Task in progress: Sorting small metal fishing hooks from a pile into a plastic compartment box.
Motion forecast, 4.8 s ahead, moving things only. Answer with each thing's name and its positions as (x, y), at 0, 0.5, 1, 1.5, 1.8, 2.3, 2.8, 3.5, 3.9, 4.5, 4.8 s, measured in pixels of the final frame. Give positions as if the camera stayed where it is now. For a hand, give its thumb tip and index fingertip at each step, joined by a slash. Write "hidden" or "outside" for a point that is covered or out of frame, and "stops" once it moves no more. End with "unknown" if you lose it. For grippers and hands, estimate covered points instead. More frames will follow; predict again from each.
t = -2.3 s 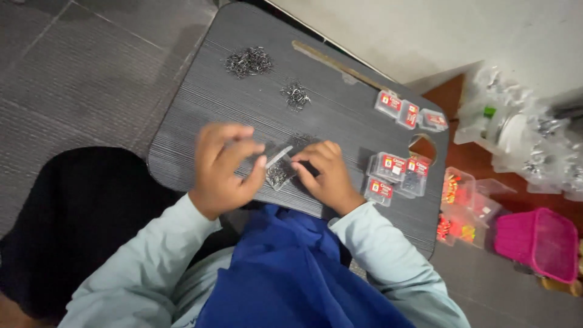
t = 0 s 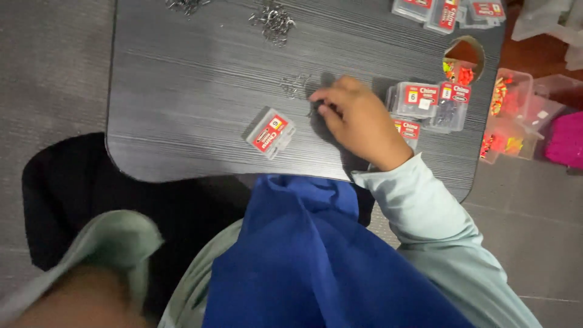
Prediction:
left hand: (166, 266)/(51, 292) (263, 164)/(281, 102) (273, 158)/(263, 107) (272, 158)/(262, 106) (270, 156)/(258, 109) stops
right hand: (323, 110)/(315, 103) (310, 105)/(308, 99) (303, 122)/(297, 110) (305, 112)/(299, 99) (305, 110)/(304, 103) (300, 111)/(294, 100) (292, 112)/(295, 102) (299, 116)/(297, 106) (310, 93)/(303, 77) (311, 106)/(313, 94) (309, 102)/(309, 95)

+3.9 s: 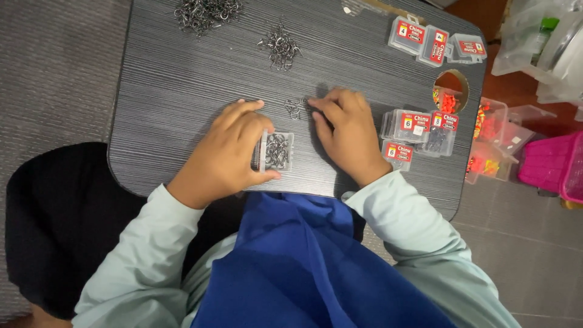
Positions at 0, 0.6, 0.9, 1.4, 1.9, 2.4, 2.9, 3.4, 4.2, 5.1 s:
right hand: (316, 117)/(311, 102) (316, 129)/(319, 118) (315, 126)/(316, 119) (303, 140)/(305, 136) (309, 110)/(307, 99) (314, 118)/(314, 113) (310, 125)/(299, 113) (306, 125)/(309, 115) (307, 125)/(304, 119) (309, 122)/(308, 113)

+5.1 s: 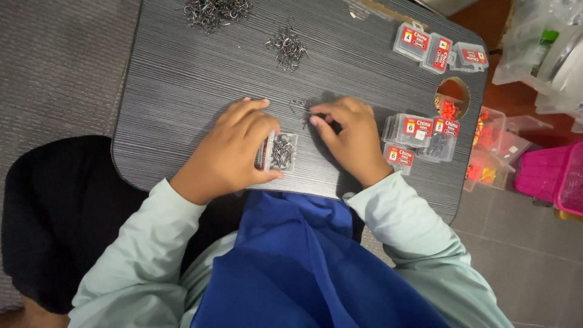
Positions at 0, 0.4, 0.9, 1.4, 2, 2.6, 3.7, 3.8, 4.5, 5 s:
right hand: (313, 122)/(312, 113) (303, 127)/(308, 114) (313, 123)/(315, 117) (308, 132)/(300, 123) (306, 125)/(305, 119) (309, 119)/(310, 114) (310, 123)/(313, 117) (310, 122)/(316, 120) (316, 120)/(314, 112) (306, 127)/(309, 122)

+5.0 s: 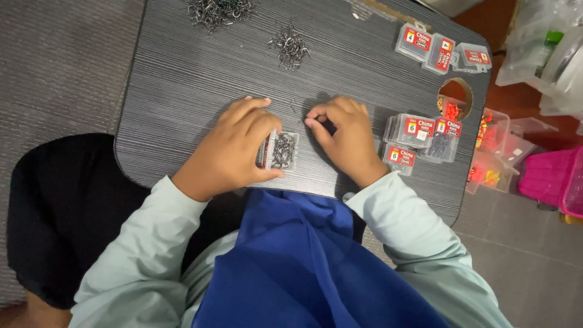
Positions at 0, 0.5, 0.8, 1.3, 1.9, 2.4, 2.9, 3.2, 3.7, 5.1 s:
clear plastic hook box with red label: (282, 150) (283, 148) (282, 148) (283, 144) (281, 145) (282, 150) (287, 145) (290, 140) (289, 136) (284, 144)
small pile of metal fishing hooks: (290, 47) (290, 47) (290, 47) (290, 47) (290, 47) (296, 60) (312, 105) (315, 93) (312, 93) (310, 101)
left hand: (278, 175)/(278, 133) (279, 173)/(280, 126) (279, 172)/(281, 125) (280, 170)/(280, 113) (276, 170)/(276, 111) (279, 174)/(281, 117) (283, 169)/(285, 114) (286, 167)/(289, 112) (288, 161)/(290, 107) (283, 169)/(289, 115)
right hand: (307, 125)/(310, 119) (314, 135)/(310, 132) (314, 117)/(311, 110) (300, 116)/(305, 113) (301, 91)/(299, 77) (288, 87)/(282, 66) (337, 118)/(324, 105) (340, 115)/(325, 91) (331, 113)/(317, 99) (312, 128)/(307, 126)

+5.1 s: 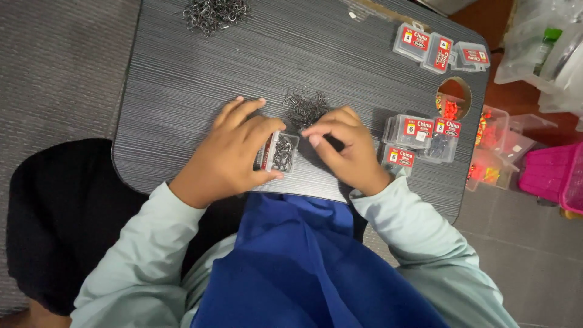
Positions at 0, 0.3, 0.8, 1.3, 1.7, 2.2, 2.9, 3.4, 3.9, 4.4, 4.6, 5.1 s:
right hand: (309, 135)/(304, 134) (318, 120)/(313, 116) (308, 133)/(311, 126) (315, 124)/(317, 122) (311, 134)/(313, 134) (305, 142)/(304, 136) (313, 137)/(316, 131) (307, 139)/(306, 136) (310, 135)/(314, 127) (308, 139)/(314, 134) (310, 137)/(313, 134) (315, 133)/(309, 132)

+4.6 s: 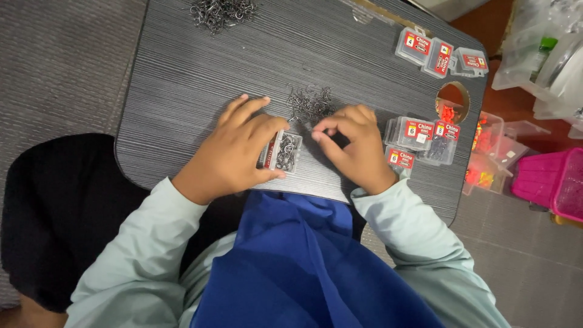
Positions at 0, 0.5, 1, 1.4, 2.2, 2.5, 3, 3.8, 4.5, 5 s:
right hand: (313, 134)/(316, 130) (318, 130)/(312, 129) (310, 132)/(314, 128) (314, 130)/(314, 127) (316, 129)/(319, 125) (320, 127)/(322, 124) (320, 129)/(320, 123) (307, 138)/(307, 133) (302, 122)/(303, 118) (309, 125)/(306, 118)

